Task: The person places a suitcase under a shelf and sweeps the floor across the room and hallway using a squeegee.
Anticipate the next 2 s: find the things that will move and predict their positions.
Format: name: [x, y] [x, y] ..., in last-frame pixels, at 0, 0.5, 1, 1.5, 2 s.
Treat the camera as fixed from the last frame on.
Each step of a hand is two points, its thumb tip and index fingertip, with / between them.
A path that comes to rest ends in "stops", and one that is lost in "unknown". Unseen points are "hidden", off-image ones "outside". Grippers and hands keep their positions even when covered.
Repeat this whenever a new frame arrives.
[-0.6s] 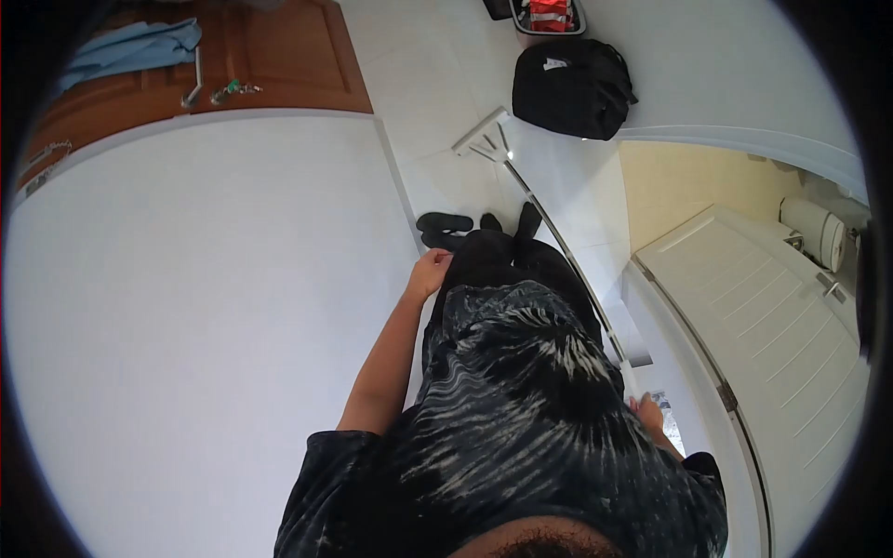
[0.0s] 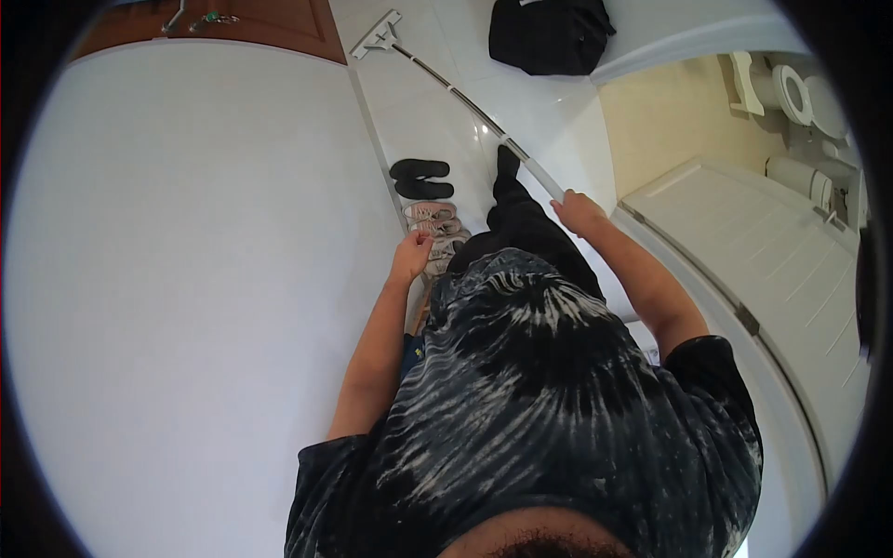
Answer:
white long-handled floor squeegee: [467, 102] [559, 226] [497, 154] [504, 188] [578, 235]
left hand: [430, 239]/[427, 238] [441, 258]/[438, 258] [450, 254]/[448, 253] [482, 276]/[479, 274] [487, 265]/[485, 264]
right hand: [558, 206]/[573, 209] [655, 400]/[668, 399] [579, 256]/[578, 235] [627, 291]/[619, 264] [682, 413]/[687, 389]

